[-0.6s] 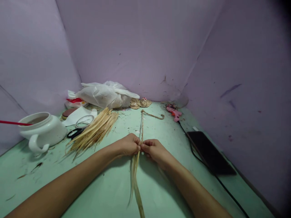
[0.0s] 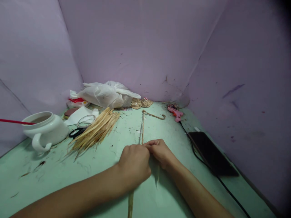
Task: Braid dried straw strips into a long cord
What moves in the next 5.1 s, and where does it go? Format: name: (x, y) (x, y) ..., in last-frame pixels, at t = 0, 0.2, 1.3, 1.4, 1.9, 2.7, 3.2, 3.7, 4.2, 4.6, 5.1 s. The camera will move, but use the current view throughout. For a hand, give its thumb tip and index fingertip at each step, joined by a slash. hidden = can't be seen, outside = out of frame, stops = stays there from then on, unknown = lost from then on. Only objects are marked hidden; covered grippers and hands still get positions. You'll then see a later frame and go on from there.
left hand: (146, 162)/(146, 160) (151, 163)/(148, 163) (142, 153)/(142, 153) (144, 154)/(143, 154) (143, 151)/(143, 152) (143, 149)/(139, 155) (142, 154)/(143, 157) (141, 154)/(142, 155) (143, 155)/(143, 156) (142, 155)/(142, 156) (140, 154)/(139, 158)
right hand: (142, 148)/(142, 150) (142, 148)/(143, 150) (145, 161)/(143, 162) (143, 167)/(141, 166) (143, 147)/(145, 153) (141, 149)/(143, 153) (143, 153)/(143, 157) (148, 158)/(146, 161) (150, 143)/(152, 151) (145, 153)/(143, 155) (144, 153)/(147, 158)

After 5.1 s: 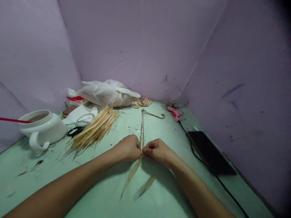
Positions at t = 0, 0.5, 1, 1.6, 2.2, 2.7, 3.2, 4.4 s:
left hand: (139, 153)/(138, 157) (144, 158)/(139, 163) (141, 155)/(141, 158) (140, 156)/(141, 158) (142, 154)/(140, 157) (138, 153)/(137, 157) (145, 164)/(143, 167) (142, 158)/(143, 159)
right hand: (143, 152)/(146, 157) (139, 150)/(142, 154) (142, 155)/(142, 158) (147, 163)/(145, 165) (151, 137)/(149, 147) (141, 152)/(143, 157) (140, 152)/(141, 154) (144, 172)/(141, 172)

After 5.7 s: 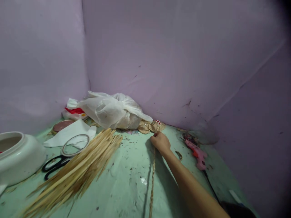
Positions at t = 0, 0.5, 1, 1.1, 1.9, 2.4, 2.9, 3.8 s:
braided straw cord: (153, 173) (158, 175) (150, 171) (150, 175) (125, 154) (112, 146) (138, 177) (145, 167)
right hand: (154, 138)/(154, 138) (153, 136)/(154, 137) (153, 132)/(152, 130) (155, 137)/(154, 134) (164, 169)/(159, 162) (168, 181)/(163, 178) (166, 176)/(166, 183) (150, 195)/(148, 193)

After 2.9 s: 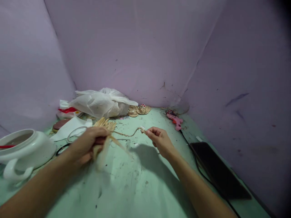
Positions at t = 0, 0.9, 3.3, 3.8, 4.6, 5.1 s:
braided straw cord: (127, 135) (133, 132) hidden (145, 133) (159, 132) (156, 137)
left hand: (115, 136)/(109, 139) (134, 142)/(133, 146) unknown
right hand: (146, 131)/(148, 136) (138, 145)/(138, 147) (161, 128)/(160, 124) (143, 132)/(141, 137) (143, 136)/(139, 135) (131, 159)/(134, 154)

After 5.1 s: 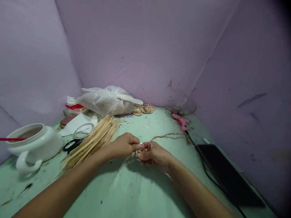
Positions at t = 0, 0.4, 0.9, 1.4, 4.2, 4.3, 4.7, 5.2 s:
braided straw cord: (163, 136) (163, 134) (163, 134) (162, 134) (160, 137) (160, 137) (170, 132) (162, 135)
left hand: (143, 147)/(133, 153) (141, 139)/(145, 138) (138, 140)/(140, 142) (139, 144)/(140, 146) unknown
right hand: (137, 157)/(140, 153) (142, 142)/(147, 146) (139, 141)/(139, 147) (143, 142)/(142, 148) (148, 120)/(150, 120) (147, 119)/(149, 121) (149, 123)/(149, 127) (152, 120)/(152, 122)

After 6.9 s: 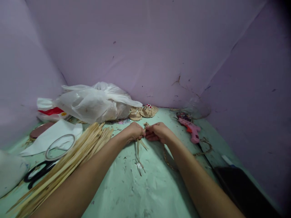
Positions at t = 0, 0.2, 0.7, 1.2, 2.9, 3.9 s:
braided straw cord: (167, 162) (169, 162) (170, 159) (171, 161) (178, 163) (168, 159)
left hand: (144, 134)/(145, 137) (145, 135)/(145, 137) (145, 131)/(145, 132) (147, 131)/(144, 132) (146, 132)/(144, 129) (143, 132)/(142, 131)
right hand: (145, 129)/(145, 132) (145, 130)/(146, 131) (147, 131)/(146, 130) (147, 132)/(147, 131) (142, 142)/(140, 140) (146, 131)/(149, 132)

